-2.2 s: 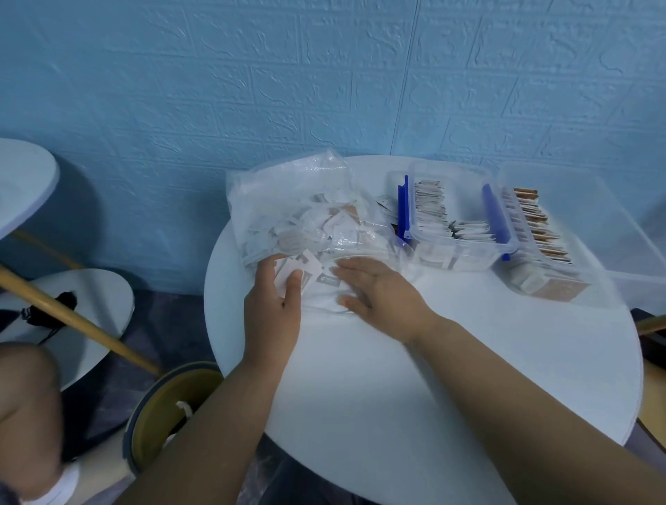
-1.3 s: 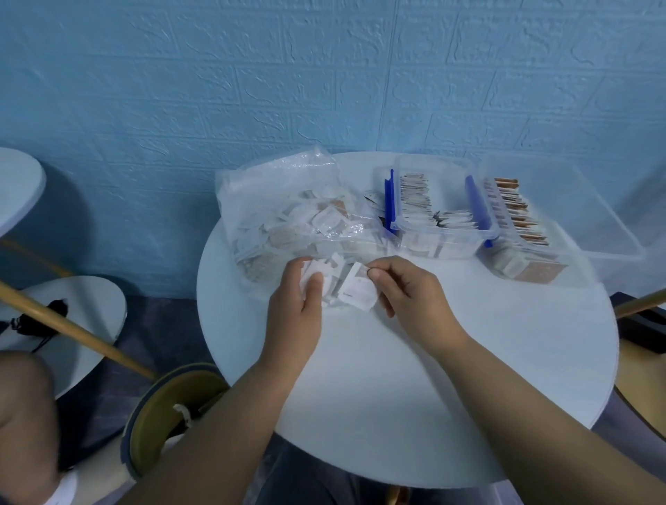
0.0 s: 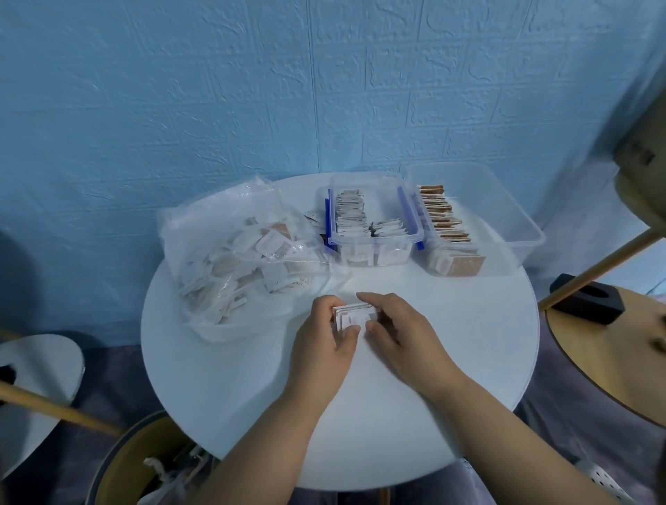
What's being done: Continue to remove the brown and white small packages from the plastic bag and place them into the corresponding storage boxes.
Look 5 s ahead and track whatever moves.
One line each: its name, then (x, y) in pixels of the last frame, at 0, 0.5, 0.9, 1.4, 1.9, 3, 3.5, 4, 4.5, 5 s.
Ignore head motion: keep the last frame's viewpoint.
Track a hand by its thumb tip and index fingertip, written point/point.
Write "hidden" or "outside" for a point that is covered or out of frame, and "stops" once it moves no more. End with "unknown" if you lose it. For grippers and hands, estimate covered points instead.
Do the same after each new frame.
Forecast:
stack of white packets: (355, 317) (355, 315) (371, 296) (394, 192) (380, 208) (384, 219) stops
left hand: (354, 325)/(348, 309) (357, 320)/(352, 291) (370, 301)/(356, 282) (373, 233)/(352, 213) (377, 236)/(339, 218) (376, 239)/(339, 219) (256, 302)/(253, 300) (252, 296)/(237, 282) (254, 296)/(254, 285) (255, 292)/(260, 277)
right hand: (370, 322)/(355, 292) (365, 319)/(355, 287) (370, 305)/(367, 288) (398, 195)/(389, 177) (386, 206)/(374, 196) (369, 210)/(366, 208) (301, 288)/(293, 290) (289, 276)/(277, 256) (291, 292)/(277, 273) (301, 291)/(291, 273)

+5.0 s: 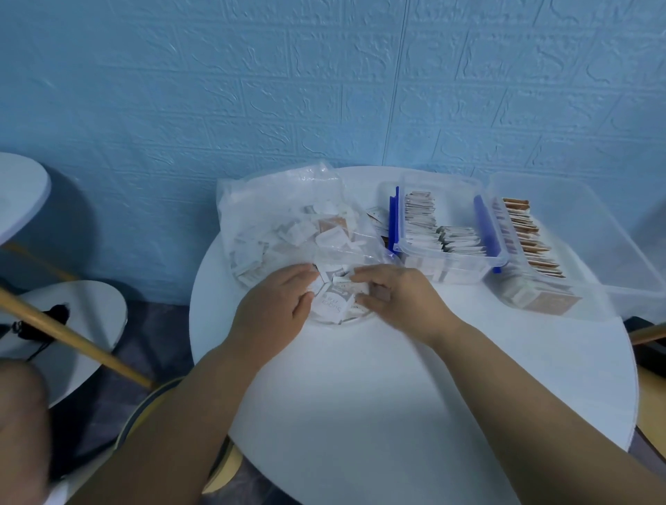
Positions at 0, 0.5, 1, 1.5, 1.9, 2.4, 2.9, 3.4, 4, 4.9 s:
stack of brown packets: hidden hidden (348, 294) (332, 290) (272, 260) (276, 248) (295, 258) (287, 257) (258, 250) (300, 257)
left hand: (309, 291)/(315, 274) (317, 306)/(317, 275) (311, 318)/(311, 314) (335, 305)/(324, 282) (269, 267)/(263, 264) (270, 256)/(264, 250) (288, 263)/(284, 254) (275, 260)/(281, 258) (258, 255)/(245, 246) (298, 264)/(290, 254)
right hand: (357, 297)/(348, 275) (356, 302)/(347, 280) (354, 310)/(351, 278) (350, 283)/(344, 285) (323, 283)/(308, 278) (322, 286)/(312, 277) (322, 296)/(328, 265) (336, 239)/(337, 228) (311, 269)/(307, 261) (328, 279)/(335, 281)

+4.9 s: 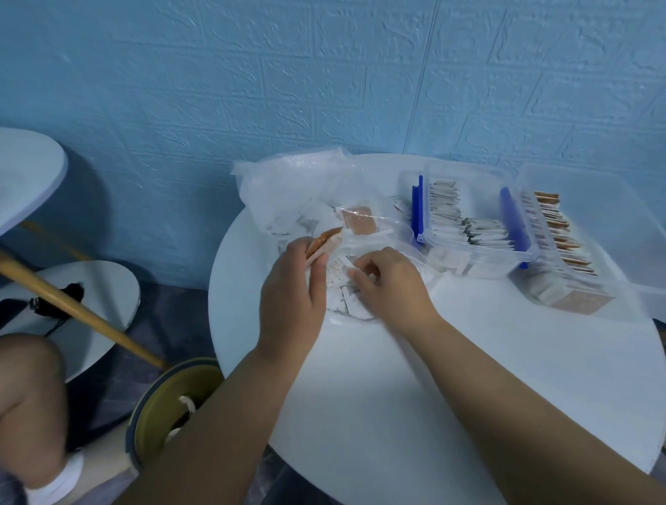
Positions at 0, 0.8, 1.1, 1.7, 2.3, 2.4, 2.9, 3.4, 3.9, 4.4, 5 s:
stack of brown packets: (324, 245) (376, 247) (437, 301) (459, 342) (461, 343) (465, 347) (628, 316) outside (643, 271) (623, 285) (631, 304)
left hand: (323, 251)/(313, 241) (366, 247)/(362, 232) (439, 309)/(438, 290) (460, 349)/(457, 319) (454, 348)/(450, 320) (455, 347)/(451, 323) (592, 297)/(569, 284) (590, 275)/(578, 275) (598, 278)/(580, 274) (589, 277)/(574, 274) (589, 278)/(572, 271)
right hand: (349, 268)/(355, 270) (429, 274)/(434, 285) (452, 316)/(459, 317) (488, 328)/(480, 339) (468, 348)/(457, 332) (467, 351)/(467, 336) (636, 322)/(639, 305) outside (656, 264)/(641, 244) (629, 284)/(609, 271) (631, 284)/(618, 282)

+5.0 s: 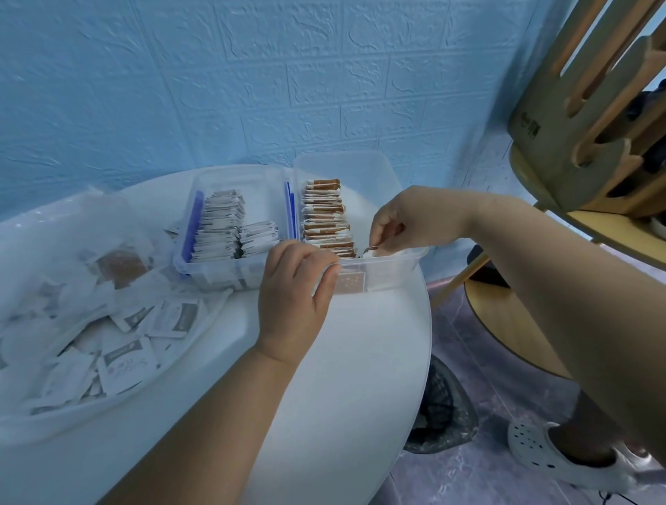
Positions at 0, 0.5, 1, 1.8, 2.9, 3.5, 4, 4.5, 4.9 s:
stack of white packets: hidden hidden hidden (138, 349) (36, 358) (41, 356) (46, 358) (53, 357) (46, 357)
left hand: (332, 258)/(326, 254) (321, 264)/(324, 251) (128, 393)/(121, 373) (131, 373)/(106, 332) (21, 368)/(16, 345) (24, 367)/(25, 343) (31, 364)/(43, 335) (58, 361)/(45, 342) (47, 362)/(35, 342)
right hand: (375, 249)/(369, 249) (353, 234)/(356, 239) (166, 366)/(162, 345) (159, 352)/(145, 312) (139, 368)/(149, 346) (143, 350)/(117, 315) (89, 372)/(68, 343) (104, 372)/(72, 350) (99, 346)/(90, 363)

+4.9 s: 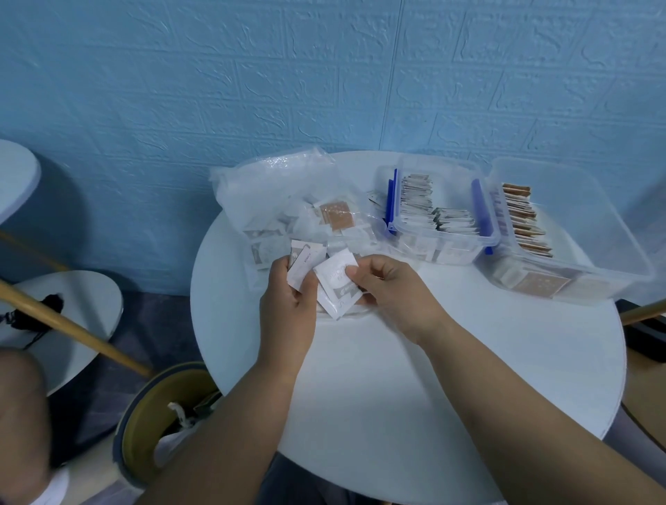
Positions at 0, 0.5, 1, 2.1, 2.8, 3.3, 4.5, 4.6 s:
stack of white packets: (306, 264) (291, 262) (287, 260) (435, 300) (438, 306) (434, 302) (471, 170) (463, 178)
left hand: (309, 268)/(299, 251) (297, 260)/(270, 246) (289, 258)/(267, 247) (432, 311)/(425, 279) (426, 302)/(427, 285) (418, 303)/(413, 279) (454, 219)/(417, 196) (454, 224)/(413, 198)
right hand: (346, 268)/(343, 278) (336, 269)/(341, 265) (348, 272)/(363, 268) (434, 306)/(437, 266) (447, 294)/(433, 273) (444, 306)/(433, 278) (472, 176)/(465, 161) (463, 181)/(456, 165)

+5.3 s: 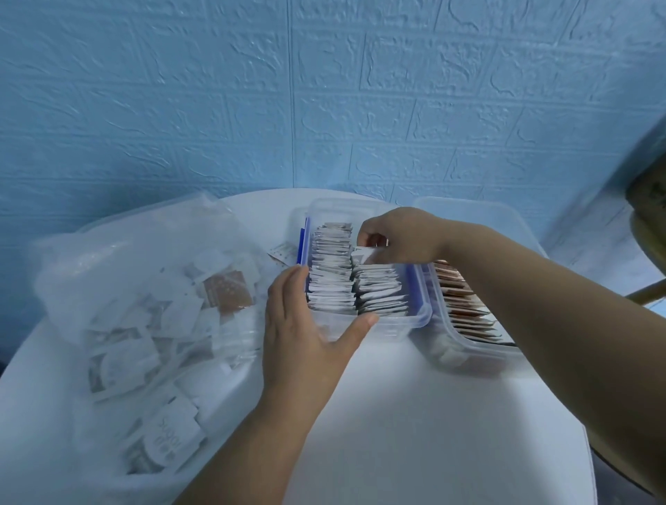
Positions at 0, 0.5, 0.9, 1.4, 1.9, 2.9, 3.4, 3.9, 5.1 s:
stack of white packets: hidden hidden hidden hidden hidden (159, 409) (183, 422) (136, 411) (122, 418)
left hand: (373, 313)/(310, 264) (375, 312)/(311, 262) (309, 343)/(305, 323) (184, 453)/(178, 421) (172, 431)/(179, 387) (154, 410)/(155, 389) (166, 424)/(166, 381) (114, 421)/(119, 395) (107, 423)/(94, 395)
right hand: (365, 258)/(359, 242) (359, 255)/(356, 257) (320, 272)/(309, 274) (246, 392)/(229, 375) (239, 392)/(224, 372) (178, 402)/(196, 388) (239, 442)/(232, 393) (247, 386)/(245, 398) (195, 435)/(192, 413)

